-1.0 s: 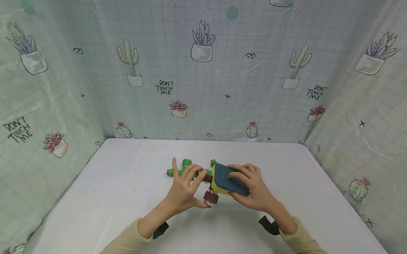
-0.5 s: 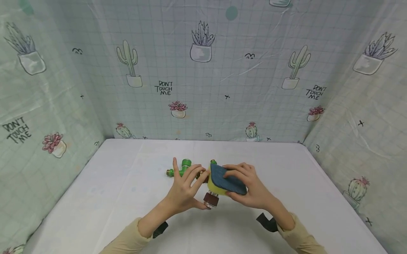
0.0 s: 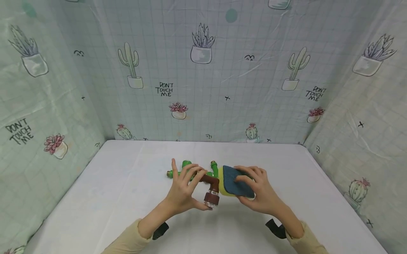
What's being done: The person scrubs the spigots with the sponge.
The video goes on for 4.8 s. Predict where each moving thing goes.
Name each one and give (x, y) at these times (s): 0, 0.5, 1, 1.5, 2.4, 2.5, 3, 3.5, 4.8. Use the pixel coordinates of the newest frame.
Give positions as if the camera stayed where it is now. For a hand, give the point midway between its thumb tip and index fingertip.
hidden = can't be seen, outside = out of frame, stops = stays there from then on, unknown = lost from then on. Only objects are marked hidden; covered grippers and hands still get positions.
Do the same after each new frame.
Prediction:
blue and yellow sponge: (236, 181) (231, 185) (235, 181) (231, 193) (233, 187) (231, 189) (230, 189) (232, 185) (227, 184)
brown spigot: (213, 186) (211, 185) (211, 183) (210, 183) (208, 180) (208, 181) (209, 188) (212, 188) (210, 194)
left hand: (207, 193) (208, 190) (205, 187) (206, 187) (203, 181) (204, 181) (204, 195) (214, 189) (212, 191)
right hand: (233, 189) (232, 193) (237, 189) (232, 200) (232, 195) (231, 197) (229, 198) (230, 194) (227, 193)

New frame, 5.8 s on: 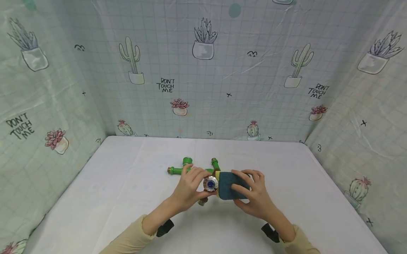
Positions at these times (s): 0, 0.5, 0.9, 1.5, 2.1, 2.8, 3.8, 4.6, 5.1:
blue and yellow sponge: (233, 185) (228, 185) (224, 182) (229, 177) (230, 178) (243, 171) (246, 174) (247, 177) (244, 177)
brown spigot: (209, 188) (205, 180) (203, 178) (203, 179) (204, 181) (203, 180) (180, 179) (179, 192) (181, 189)
left hand: (212, 186) (210, 181) (209, 182) (210, 184) (211, 185) (206, 178) (181, 173) (179, 182) (181, 186)
right hand: (231, 193) (225, 194) (220, 190) (224, 185) (225, 186) (239, 177) (242, 180) (242, 182) (240, 182)

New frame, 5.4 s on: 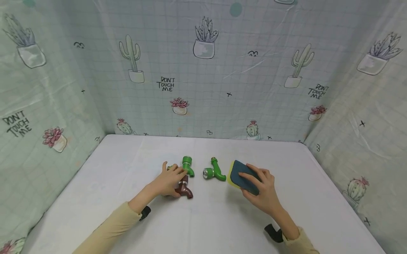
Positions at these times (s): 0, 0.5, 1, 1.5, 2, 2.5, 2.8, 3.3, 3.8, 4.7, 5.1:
blue and yellow sponge: (244, 177) (243, 178) (245, 180) (246, 179) (246, 179) (249, 179) (250, 180) (250, 180) (244, 178) (232, 181) (233, 180)
green spigot: (216, 171) (216, 171) (216, 171) (216, 171) (216, 171) (216, 171) (221, 173) (220, 172) (232, 172) hidden hidden
left hand: (182, 184) (183, 185) (187, 183) (196, 174) (209, 168) (216, 173) (214, 174) (210, 171) (212, 173) (215, 179) (213, 181)
right hand: (240, 182) (239, 183) (240, 184) (241, 185) (242, 184) (244, 184) (245, 185) (245, 184) (239, 183) (228, 186) (229, 186)

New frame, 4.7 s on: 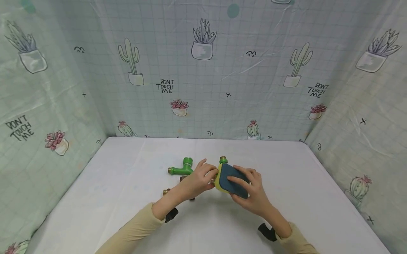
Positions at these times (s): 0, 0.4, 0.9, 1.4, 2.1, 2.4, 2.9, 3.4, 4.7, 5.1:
blue and yellow sponge: (232, 181) (233, 179) (237, 176) (236, 168) (237, 183) (235, 180) (232, 168) stops
green spigot: (220, 169) (217, 175) (220, 180) (223, 187) (217, 176) (216, 178) (219, 186) stops
left hand: (215, 180) (214, 181) (214, 187) (216, 191) (211, 183) (211, 185) (213, 189) (213, 188) (215, 192) (215, 191)
right hand: (228, 186) (229, 185) (232, 183) (231, 174) (233, 191) (231, 185) (227, 174) (226, 177) (225, 177) (231, 170)

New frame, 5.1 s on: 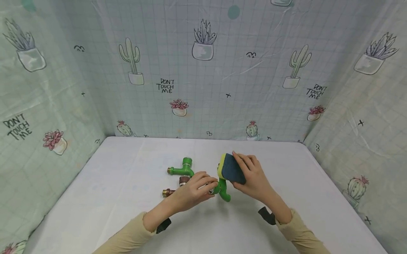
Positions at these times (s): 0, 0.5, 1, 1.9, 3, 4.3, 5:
blue and yellow sponge: (232, 169) (235, 178) (240, 183) (230, 182) (231, 187) (227, 187) (231, 186)
green spigot: (221, 187) (218, 177) (220, 178) (213, 179) (212, 177) (211, 178) (214, 181)
left hand: (215, 191) (210, 184) (210, 185) (209, 183) (206, 177) (208, 176) (213, 185)
right hand: (231, 170) (232, 179) (234, 181) (225, 180) (225, 187) (222, 184) (225, 185)

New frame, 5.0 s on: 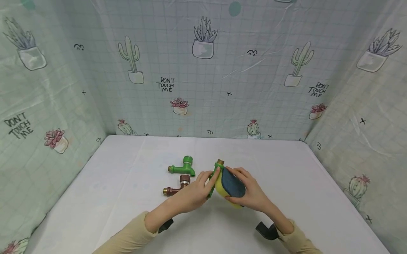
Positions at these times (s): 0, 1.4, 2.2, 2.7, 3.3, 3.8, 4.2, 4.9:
blue and yellow sponge: (231, 184) (225, 191) (227, 179) (227, 180) (233, 176) (233, 178) (232, 183) (230, 185)
right hand: (225, 184) (220, 191) (222, 181) (222, 182) (228, 176) (229, 178) (227, 183) (223, 185)

